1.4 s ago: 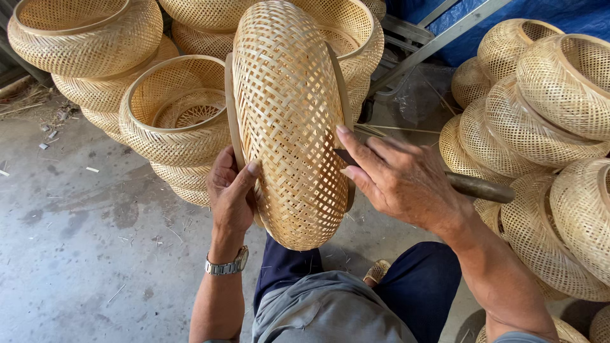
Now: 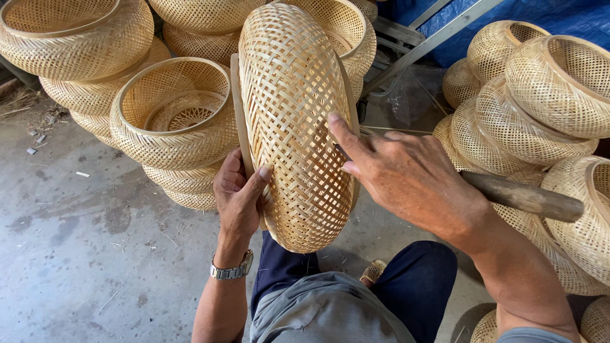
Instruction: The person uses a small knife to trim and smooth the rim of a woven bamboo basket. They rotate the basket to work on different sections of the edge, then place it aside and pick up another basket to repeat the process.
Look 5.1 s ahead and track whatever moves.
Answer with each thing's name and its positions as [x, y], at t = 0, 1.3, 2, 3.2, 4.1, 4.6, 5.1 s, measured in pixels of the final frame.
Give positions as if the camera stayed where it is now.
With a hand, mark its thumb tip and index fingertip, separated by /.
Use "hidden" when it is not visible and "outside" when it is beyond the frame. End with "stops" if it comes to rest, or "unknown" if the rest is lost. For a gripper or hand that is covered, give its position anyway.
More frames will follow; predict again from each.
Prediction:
round woven bamboo basket: [295, 129] [284, 130] [277, 127] [283, 126] [314, 127] [318, 115] [314, 117]
small knife with wooden handle: [462, 182] [384, 166] [389, 185] [358, 178] [383, 182] [375, 257] [373, 207]
left hand: [265, 168]/[258, 144] [244, 168]/[241, 143] [230, 156]/[234, 134] [224, 123]/[238, 113] [257, 154]/[273, 151] [266, 111]/[281, 112] [260, 97]/[278, 99]
right hand: [354, 171]/[336, 122] [328, 170]/[312, 128] [367, 142]/[371, 150] [339, 149]/[334, 140] [378, 136]/[369, 143] [373, 220]/[361, 217] [359, 181]/[352, 170]

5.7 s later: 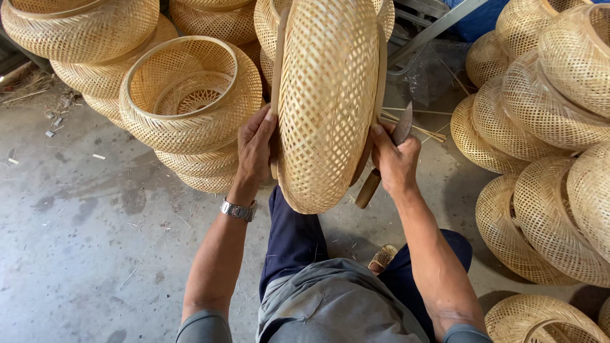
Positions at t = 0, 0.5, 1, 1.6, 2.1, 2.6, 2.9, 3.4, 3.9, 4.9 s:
round woven bamboo basket: [327, 93] [336, 103] [344, 100] [323, 67] [385, 69] [392, 79] [374, 88] [361, 95] [358, 103] [391, 119]
small knife with wooden handle: [385, 157] [399, 151] [417, 167] [367, 203] [411, 207] [493, 194] [480, 191] [466, 202] [456, 215] [460, 234]
left hand: [270, 114]/[281, 102] [281, 101]/[294, 92] [278, 99]/[291, 92] [230, 94]/[245, 81] [188, 120]/[223, 66] [247, 152]/[263, 135] [247, 161]/[263, 143] [240, 166]/[261, 147] [242, 173]/[260, 155] [265, 174]/[281, 157]
right hand: [375, 129]/[368, 124] [389, 117]/[380, 118] [413, 132]/[403, 139] [384, 162]/[366, 167] [439, 162]/[428, 150] [507, 157]/[492, 154] [483, 157]/[476, 163] [468, 168]/[461, 175] [458, 186]/[455, 186] [477, 209]/[468, 210]

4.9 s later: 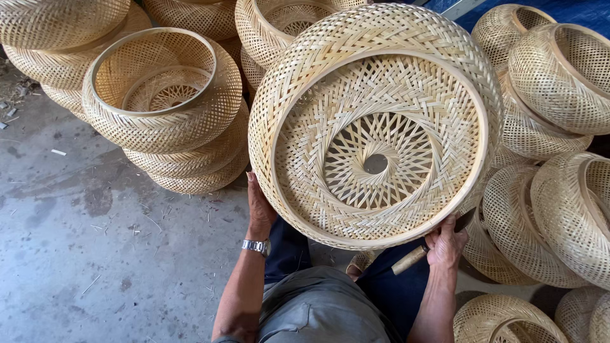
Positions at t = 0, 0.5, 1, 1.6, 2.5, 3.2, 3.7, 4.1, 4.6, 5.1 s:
round woven bamboo basket: [376, 127] [365, 130] [340, 141] [336, 138] [342, 122] [322, 113] [320, 98] [307, 96] [290, 95] [296, 99]
small knife with wooden handle: [435, 241] [426, 240] [414, 236] [419, 235] [495, 164] [443, 219] [382, 268] [392, 243] [388, 221] [405, 206]
left hand: [247, 176]/[264, 158] [230, 174]/[252, 158] [193, 171]/[232, 162] [274, 113]/[267, 37] [232, 122]/[207, 69] [222, 176]/[224, 170] [230, 181]/[228, 171] [232, 183]/[225, 177] [226, 185]/[223, 179] [229, 182]/[218, 176]
right hand: [452, 218]/[443, 218] [447, 216]/[434, 219] [424, 222]/[419, 210] [426, 215]/[427, 196] [482, 140]/[483, 108] [467, 178]/[443, 177] [401, 231]/[381, 230] [385, 218]/[390, 197] [350, 212]/[351, 178] [347, 207]/[329, 169]

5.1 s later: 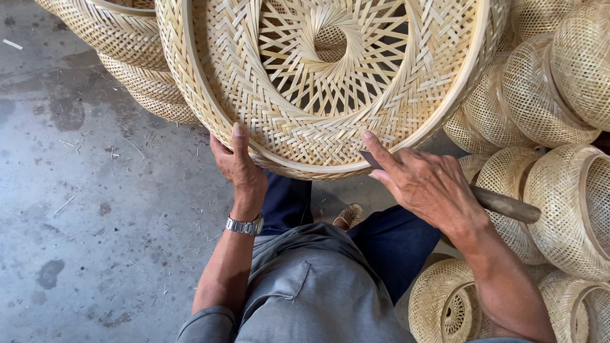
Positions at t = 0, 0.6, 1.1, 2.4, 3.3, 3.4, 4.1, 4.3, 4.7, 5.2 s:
round woven bamboo basket: [332, 32] [330, 31] [331, 31] [340, 39] [349, 43] [347, 43] [351, 42] [352, 43] [353, 46] [364, 49]
small knife with wooden handle: [453, 189] [442, 190] [455, 189] [409, 206] [434, 186] [433, 188] [406, 183] [400, 181] [396, 180] [401, 179]
left hand: [238, 130]/[219, 119] [237, 129]/[223, 118] [236, 128]/[225, 117] [241, 129]/[224, 116] [248, 125]/[227, 112] [248, 125]/[228, 112] [250, 125]/[228, 112] [253, 125]/[227, 111] [255, 125]/[231, 112] [261, 126]/[230, 110]
right hand: [377, 179]/[369, 133] [373, 174]/[359, 147] [389, 164]/[393, 122] [335, 207]/[318, 180] [367, 177]/[344, 153] [369, 173]/[344, 151] [347, 168]/[344, 125] [339, 167]/[334, 125] [339, 164]/[324, 135] [349, 168]/[338, 142]

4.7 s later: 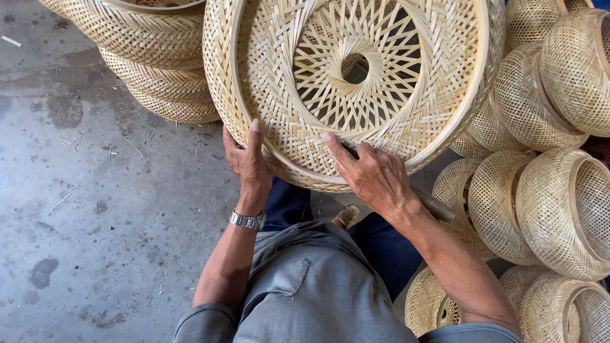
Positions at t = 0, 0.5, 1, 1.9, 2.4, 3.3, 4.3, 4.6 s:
round woven bamboo basket: [354, 50] [364, 53] [359, 51] [369, 54] [352, 41] [352, 59] stops
small knife with wooden handle: [395, 180] [400, 179] [464, 181] [427, 220] [413, 235] [465, 218] [470, 197] [453, 204]
left hand: [257, 125]/[233, 112] [263, 127]/[231, 111] [255, 125]/[233, 111] [260, 124]/[235, 109] [240, 120]/[236, 110] [248, 122]/[247, 115] [253, 107]/[235, 93] [254, 109]/[236, 95]
right hand: [339, 165]/[325, 135] [349, 169]/[338, 143] [439, 143]/[453, 116] [435, 133]/[451, 105] [389, 213]/[406, 189] [414, 191]/[433, 159] [405, 173]/[386, 147] [394, 175]/[377, 151]

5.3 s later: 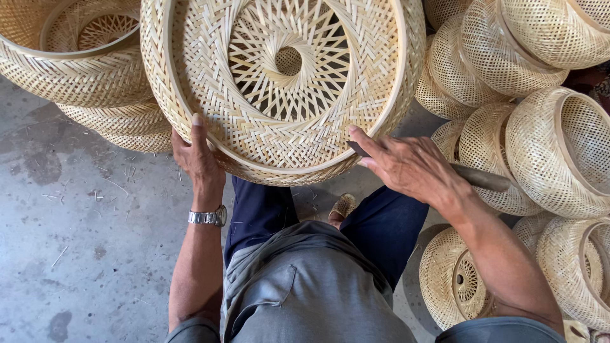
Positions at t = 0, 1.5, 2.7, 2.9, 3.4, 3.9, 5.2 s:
round woven bamboo basket: [284, 46] [291, 52] [293, 55] [294, 55] [293, 55] stops
small knife with wooden handle: [431, 167] [426, 165] [427, 166] [427, 166] [421, 166] [425, 165] [422, 158]
right hand: [363, 164]/[353, 126] [363, 166]/[343, 136] [360, 171]/[337, 142] [357, 166]/[335, 145] [358, 168]/[340, 141] [357, 165]/[333, 139] [356, 164]/[331, 137]

